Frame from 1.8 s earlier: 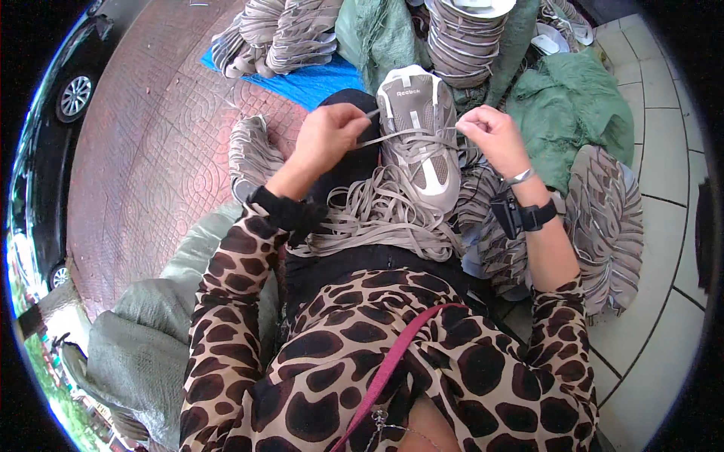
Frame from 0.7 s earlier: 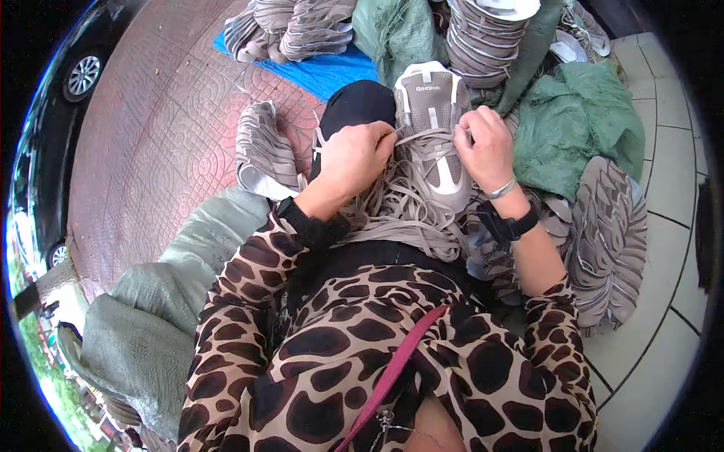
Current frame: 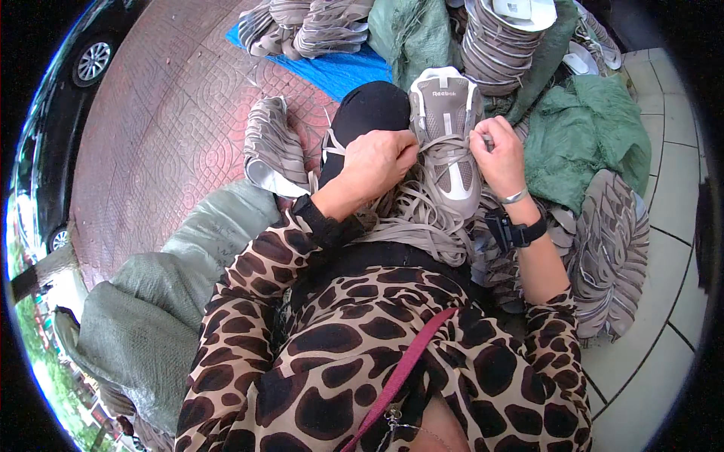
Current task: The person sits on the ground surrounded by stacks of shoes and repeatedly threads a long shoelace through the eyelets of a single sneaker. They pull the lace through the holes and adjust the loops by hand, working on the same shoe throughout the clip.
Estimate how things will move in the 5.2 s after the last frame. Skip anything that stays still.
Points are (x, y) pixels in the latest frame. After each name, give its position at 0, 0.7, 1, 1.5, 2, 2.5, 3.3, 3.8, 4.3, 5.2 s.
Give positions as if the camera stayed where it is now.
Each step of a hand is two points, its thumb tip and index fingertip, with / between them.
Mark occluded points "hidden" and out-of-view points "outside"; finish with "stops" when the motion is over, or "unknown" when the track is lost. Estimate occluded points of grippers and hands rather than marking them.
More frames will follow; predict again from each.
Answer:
flat grey shoelace: (439, 140) (445, 148) (445, 140) (441, 137) (442, 134) (444, 135) (451, 148) (471, 103) (465, 131) (451, 132)
left hand: (414, 149)/(411, 146) (418, 142)/(413, 136) (440, 89)/(435, 88) outside/(474, 10) unknown
right hand: (474, 134)/(481, 135) (476, 145)/(477, 134) (471, 64)/(471, 68) outside outside outside/(464, 11) outside/(466, 14) (482, 11)/(474, 29) (485, 6)/(475, 17) (488, 15)/(492, 33)

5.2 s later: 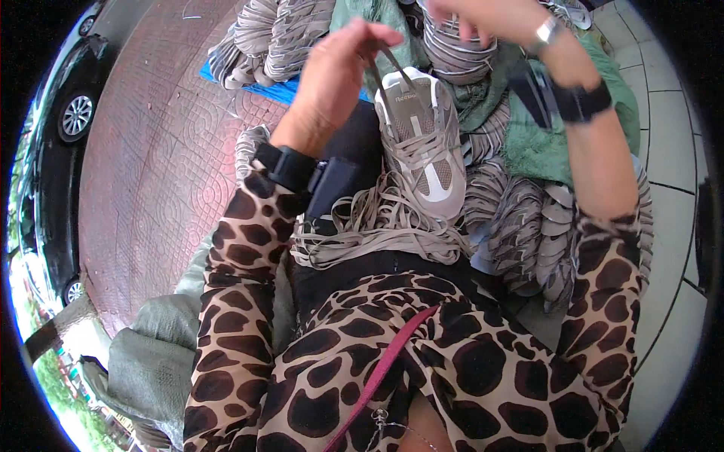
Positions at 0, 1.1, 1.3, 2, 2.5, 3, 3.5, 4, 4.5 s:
left hand: (360, 20)/(397, 35) (235, 135)/(244, 132) (342, 123)/(351, 112) (380, 146)/(375, 146) (387, 143)/(384, 146) (386, 149)/(381, 154) (392, 139)/(393, 131) (390, 145)/(380, 139) (395, 75)/(393, 78)
right hand: (425, 8)/(436, 25) (561, 118)/(553, 116) (468, 124)/(465, 129) (449, 126)/(450, 125) (450, 122)/(437, 101) (459, 120)/(441, 103) (459, 120)/(443, 103) (448, 137)/(454, 134) (420, 32)/(420, 38)

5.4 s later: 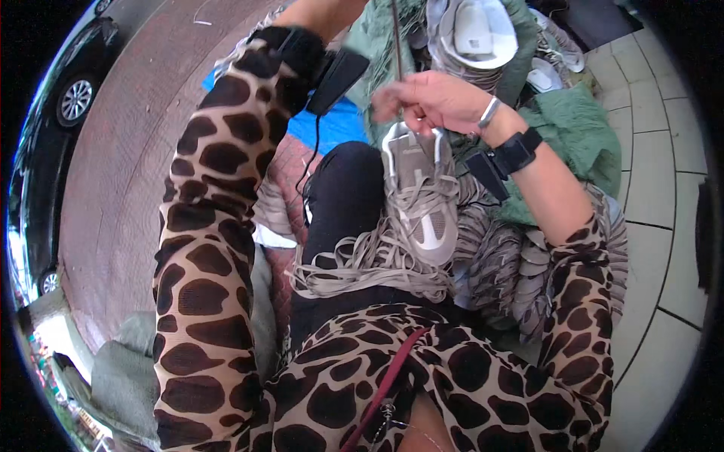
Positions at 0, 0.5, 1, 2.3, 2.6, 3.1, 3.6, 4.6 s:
flat grey shoelace: (419, 181) (416, 184) (418, 136) (423, 184) stops
left hand: outside (404, 173)/(398, 166) (430, 187)/(425, 174) (405, 186)/(399, 175) (396, 196)/(396, 187) (404, 194)/(403, 183) (393, 201)/(391, 182) (426, 156)/(420, 161)
right hand: (407, 70)/(398, 83) (434, 18)/(420, 37) (442, 20)/(425, 39) (437, 28)/(428, 37) (448, 38)/(439, 49) (440, 143)/(435, 143) (442, 176)/(441, 167) (436, 17)/(447, 24)

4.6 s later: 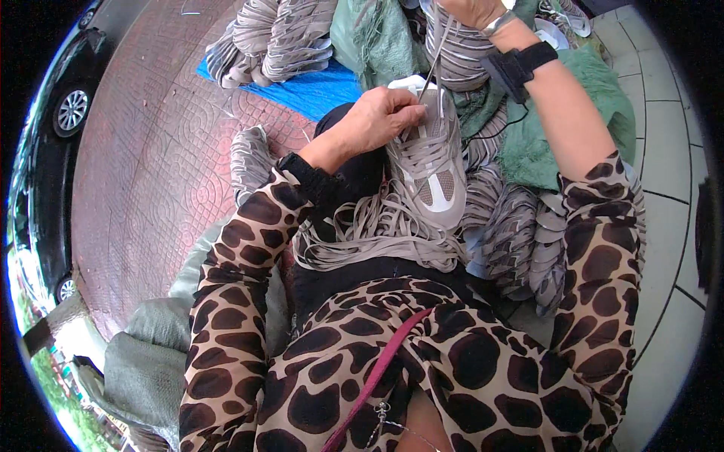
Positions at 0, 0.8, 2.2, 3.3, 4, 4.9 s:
flat grey shoelace: (424, 138) (417, 141) (356, 135) (466, 156) (380, 162) (421, 167)
left hand: (425, 111)/(420, 118) (466, 40)/(464, 65) (337, 160)/(342, 155) (472, 152)/(460, 164) (340, 154)/(341, 129) (412, 166)/(407, 165)
right hand: outside outside (383, 133)/(389, 133) (498, 126)/(455, 151) (420, 162)/(421, 172) (440, 160)/(432, 169)

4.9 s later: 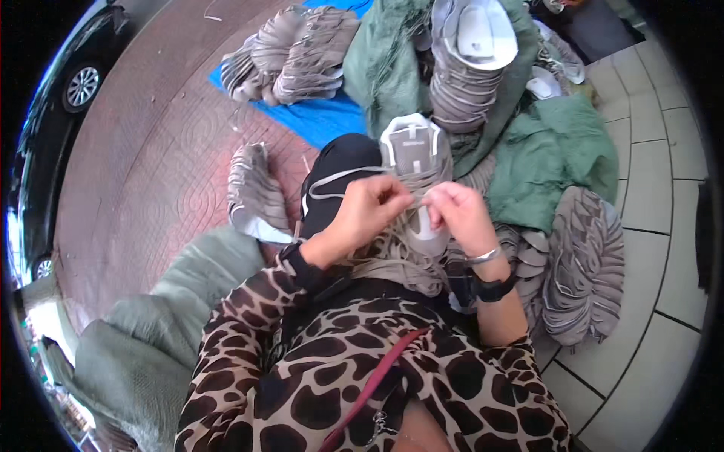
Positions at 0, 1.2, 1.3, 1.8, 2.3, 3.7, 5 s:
flat grey shoelace: (414, 197) (415, 168) (415, 173) (422, 166) (419, 172) (422, 195) (415, 177)
left hand: (406, 195)/(401, 194) (410, 164)/(404, 164) (408, 161)/(401, 162) (419, 121)/(446, 118) (382, 128)/(370, 128) (437, 186)/(417, 177) (405, 167)/(392, 166)
right hand: (432, 190)/(424, 198) (426, 170)/(428, 155) (421, 165)/(425, 154) (620, 245)/(622, 237) (547, 215)/(552, 207) (436, 168)/(433, 163) (428, 159)/(431, 157)

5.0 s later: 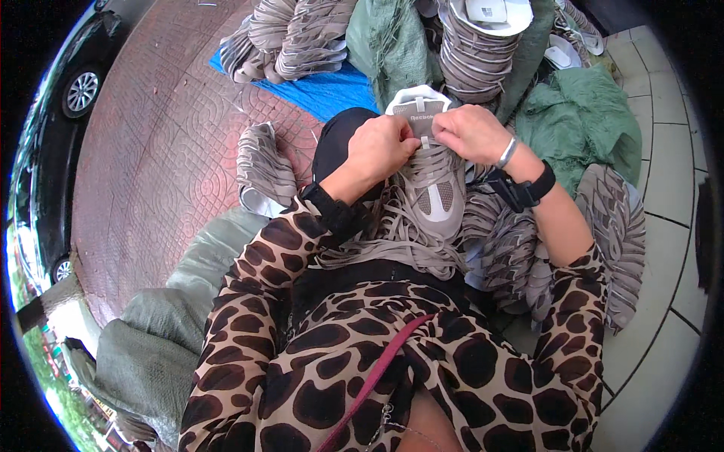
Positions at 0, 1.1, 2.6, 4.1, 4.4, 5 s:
flat grey shoelace: (428, 154) (420, 137) stops
left hand: (416, 143)/(403, 141) (302, 125)/(289, 125) (369, 148)/(369, 124) (258, 193)/(258, 208) (198, 221)/(203, 232) (200, 175)/(204, 168)
right hand: (441, 135)/(446, 132) (480, 154)/(483, 147) (552, 153)/(546, 146) (589, 140)/(583, 132) (627, 207)/(627, 198) (495, 146)/(481, 124)

